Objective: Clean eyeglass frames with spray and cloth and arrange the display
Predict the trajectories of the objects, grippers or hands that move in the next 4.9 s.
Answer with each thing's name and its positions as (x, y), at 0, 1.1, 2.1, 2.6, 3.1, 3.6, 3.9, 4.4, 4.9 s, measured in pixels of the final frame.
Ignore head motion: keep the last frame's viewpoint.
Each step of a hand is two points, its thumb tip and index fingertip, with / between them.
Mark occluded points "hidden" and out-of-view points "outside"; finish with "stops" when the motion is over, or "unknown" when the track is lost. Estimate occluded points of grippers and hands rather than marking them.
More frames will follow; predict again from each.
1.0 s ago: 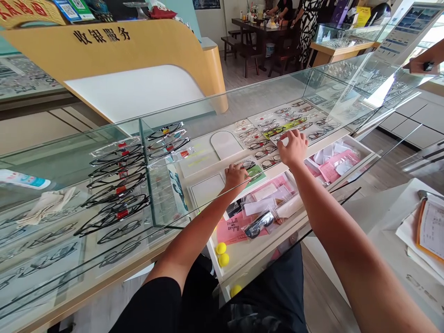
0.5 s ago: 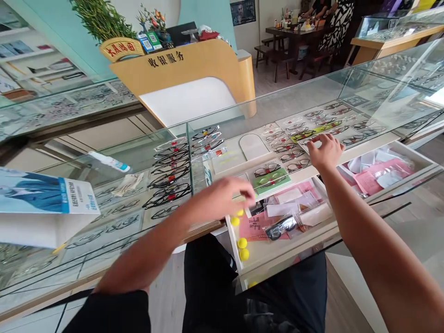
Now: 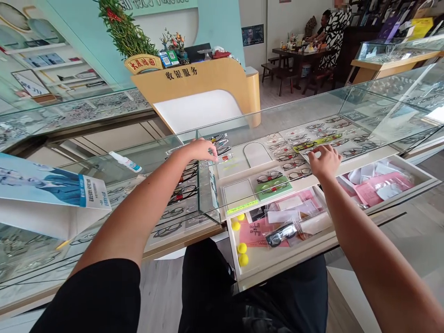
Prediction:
bunch of thin clear and dark eyeglasses: (219, 151) (291, 236) (258, 158) (262, 158) (259, 157) (262, 160) (263, 159) (260, 163) (260, 163)
left hand: (217, 161)/(215, 159) (282, 248)/(277, 246) (261, 165)/(261, 166) (265, 164)/(264, 165) (256, 157)/(255, 152) (258, 158)/(260, 156) (258, 158)/(261, 157) (276, 180)/(276, 181) (244, 212)/(231, 226)

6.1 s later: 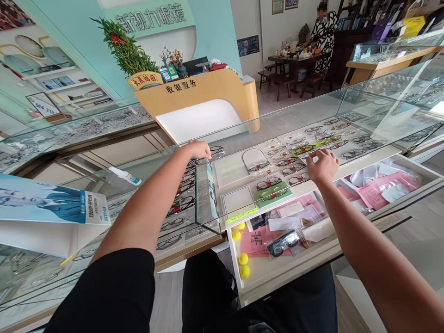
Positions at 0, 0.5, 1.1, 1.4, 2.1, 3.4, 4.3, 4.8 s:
dark eyeglasses with yellow tag: (212, 152) (251, 222) (260, 205) (250, 162) (249, 149) (253, 154) stops
left hand: (212, 159)/(209, 159) (239, 231)/(236, 232) (259, 214)/(260, 215) (254, 175)/(254, 175) (255, 157)/(255, 155) (249, 156)/(253, 152) (258, 155)/(258, 153) (258, 155)/(257, 153)

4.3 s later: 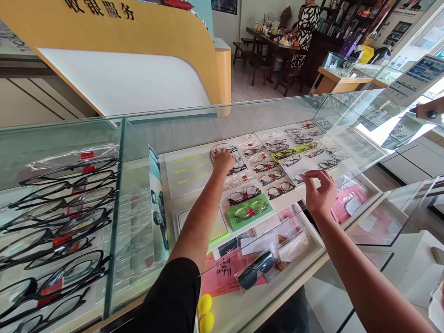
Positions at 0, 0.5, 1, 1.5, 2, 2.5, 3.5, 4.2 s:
bunch of large black eyeglasses with red tags: (55, 265) (55, 265) (55, 265) (55, 265) (55, 265) (55, 265) (69, 261) outside
left hand: (232, 156)/(232, 152) (232, 156)/(231, 152) (227, 159)/(228, 160) (235, 157)/(236, 156) (277, 229)/(276, 234) outside (82, 256)/(83, 250) outside

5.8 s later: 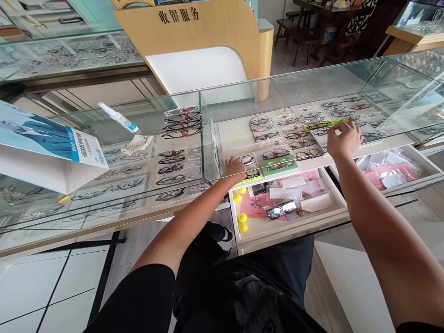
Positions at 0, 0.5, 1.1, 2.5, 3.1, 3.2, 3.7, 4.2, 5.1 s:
left hand: (244, 173)/(243, 174) (243, 173)/(242, 173) (243, 172)/(243, 173) (242, 160)/(245, 158) (245, 161)/(248, 160) (248, 167)/(251, 165) (180, 198)/(180, 205) (174, 164)/(163, 172) (128, 119)/(117, 133)

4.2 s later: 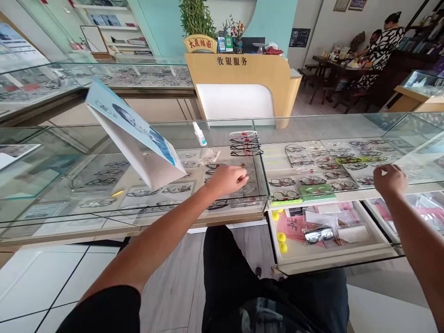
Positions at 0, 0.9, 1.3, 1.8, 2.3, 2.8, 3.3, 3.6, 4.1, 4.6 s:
bunch of slim black eyeglasses: (246, 150) (240, 149) (252, 154) (288, 162) (294, 159) (298, 161) (287, 227) (284, 195) (280, 162) (275, 165)
left hand: (244, 175)/(235, 181) (215, 135)/(206, 144) (217, 135)/(208, 144) (220, 136)/(210, 145) (218, 135)/(210, 144) (220, 135)/(211, 144) (221, 138)/(213, 146) stops

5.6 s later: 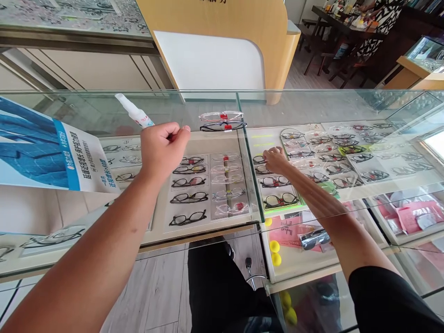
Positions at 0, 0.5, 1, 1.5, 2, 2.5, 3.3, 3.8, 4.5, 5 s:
bunch of clear and black eyeglasses with red tags: (223, 122) (223, 122) (223, 122) (224, 124) (239, 121) (319, 277) (272, 158) (265, 145) stops
right hand: (269, 164)/(264, 161) (269, 171)/(267, 164) (272, 258)/(295, 265) (226, 125)/(226, 125) (244, 124)/(243, 129) (318, 271)/(312, 265) (279, 163)/(273, 162) (270, 148)/(265, 150) (264, 146)/(264, 148) (262, 143)/(262, 141)

